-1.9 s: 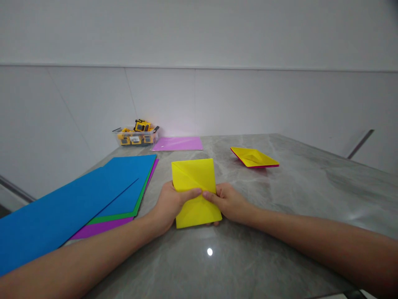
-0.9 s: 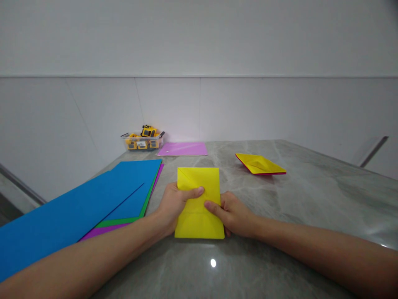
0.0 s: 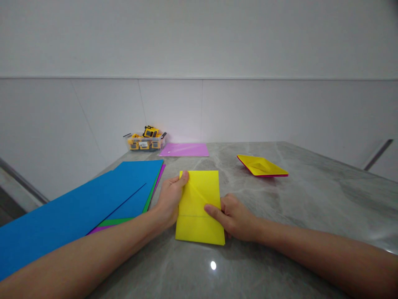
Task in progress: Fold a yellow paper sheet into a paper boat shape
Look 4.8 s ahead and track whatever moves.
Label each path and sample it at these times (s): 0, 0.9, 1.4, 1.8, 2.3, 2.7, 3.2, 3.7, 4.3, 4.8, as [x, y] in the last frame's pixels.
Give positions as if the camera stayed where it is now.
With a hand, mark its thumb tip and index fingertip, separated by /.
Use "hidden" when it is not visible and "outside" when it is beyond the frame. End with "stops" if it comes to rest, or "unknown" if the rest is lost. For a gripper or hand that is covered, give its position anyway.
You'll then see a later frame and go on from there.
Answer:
folded yellow paper sheet: [200, 207] [205, 205] [204, 207] [207, 209] [207, 212] [207, 191] [208, 206] [218, 210] [222, 194] [226, 197]
left hand: [192, 173]/[197, 180] [203, 185]/[201, 180] [209, 190]/[207, 187] [207, 189]/[208, 190] [210, 196]/[208, 190] [192, 175]/[200, 186] [209, 206]/[215, 200] [216, 217]/[223, 216] [209, 200]/[195, 237] [210, 199]/[187, 234]
right hand: [203, 208]/[215, 226] [209, 206]/[221, 225] [208, 213]/[206, 221] [212, 210]/[207, 218] [208, 202]/[202, 206] [215, 193]/[212, 199] [220, 205]/[205, 199] [226, 211]/[211, 205] [230, 194]/[217, 187] [230, 204]/[216, 196]

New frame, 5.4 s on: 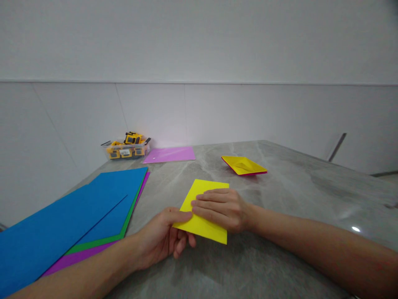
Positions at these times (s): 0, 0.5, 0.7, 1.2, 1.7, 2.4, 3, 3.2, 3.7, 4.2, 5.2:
folded yellow paper sheet: [205, 210] [203, 211] [203, 213] [198, 218] [197, 214] [198, 212] [202, 218] [203, 217] [204, 216] [210, 214] [206, 210]
left hand: [194, 214]/[199, 233] [190, 211]/[189, 230] [193, 211]/[196, 222] [190, 216]/[198, 217] [189, 216]/[196, 216] [187, 221]/[193, 214] [217, 261]/[219, 242] [217, 260]/[217, 246] [210, 248]/[214, 239] unknown
right hand: [207, 220]/[196, 213] [207, 214]/[198, 208] [205, 217]/[195, 210] [204, 218]/[194, 211] [205, 216]/[194, 209] [217, 214]/[192, 211] [192, 202]/[189, 188] [191, 195]/[190, 184] [195, 187]/[190, 181] [205, 201]/[195, 193] [221, 240]/[197, 216]

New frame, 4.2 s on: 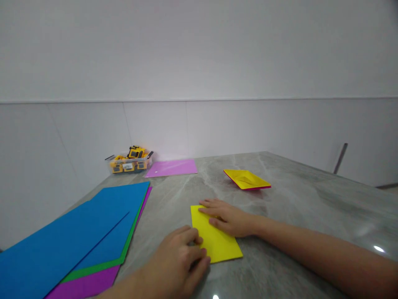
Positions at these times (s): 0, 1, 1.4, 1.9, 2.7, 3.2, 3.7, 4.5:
right hand: [209, 219]/[198, 209] [227, 264]/[201, 236] stops

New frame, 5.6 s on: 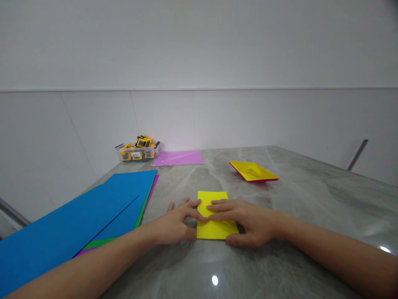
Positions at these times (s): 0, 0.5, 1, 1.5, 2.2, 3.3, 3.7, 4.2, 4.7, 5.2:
folded yellow paper sheet: [215, 216] [215, 216] [214, 214] [212, 214] [208, 211] [210, 205] [216, 197] stops
left hand: [194, 239]/[207, 222] [194, 240]/[208, 221] [193, 240]/[208, 222] [210, 244]/[217, 239] [207, 216]/[209, 199] [208, 222]/[199, 237] [202, 207]/[205, 210] [206, 212]/[206, 196] [202, 209]/[208, 200] [204, 219]/[206, 197]
right hand: [231, 248]/[206, 221] [230, 247]/[207, 220] [228, 237]/[214, 234] [221, 233]/[217, 228] [225, 221]/[209, 224] [218, 211]/[217, 220] [220, 198]/[226, 212] [223, 195]/[230, 210] [223, 199]/[229, 212] [224, 198]/[227, 209]

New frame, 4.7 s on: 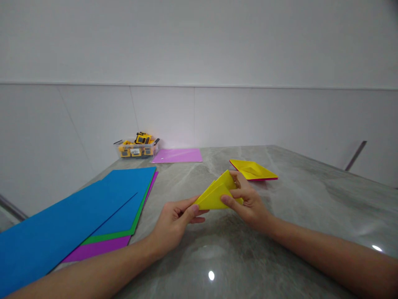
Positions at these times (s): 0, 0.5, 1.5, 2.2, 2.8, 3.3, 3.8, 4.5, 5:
folded yellow paper sheet: [219, 194] [218, 193] [214, 205] [212, 204] [214, 204] [204, 187] [217, 194] stops
left hand: [201, 206]/[208, 197] [203, 217]/[206, 195] [208, 215]/[215, 220] [211, 228]/[215, 226] [211, 214]/[217, 227] [202, 198]/[204, 207] [211, 209]/[210, 228] [211, 210]/[216, 226] [211, 209]/[212, 227]
right hand: [222, 197]/[228, 210] [224, 196]/[226, 207] [217, 208]/[225, 219] [214, 205]/[219, 212] [214, 201]/[221, 213] [219, 191]/[233, 168] [203, 218]/[210, 231] unknown

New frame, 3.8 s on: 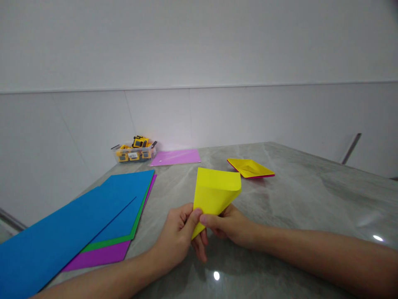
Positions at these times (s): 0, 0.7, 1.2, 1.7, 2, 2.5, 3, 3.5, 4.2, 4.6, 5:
folded yellow paper sheet: [213, 194] [216, 196] [216, 194] [214, 197] [215, 196] [214, 196] [213, 195] [213, 195] [221, 191] [223, 192] [234, 190]
left hand: [208, 210]/[208, 229] [208, 210]/[214, 226] [208, 210]/[210, 227] [208, 209]/[204, 227] [208, 210]/[204, 228] [206, 208]/[202, 225] [205, 207]/[200, 225] [204, 207]/[199, 225] [210, 214]/[209, 226] [209, 213]/[206, 230] [209, 213]/[204, 239]

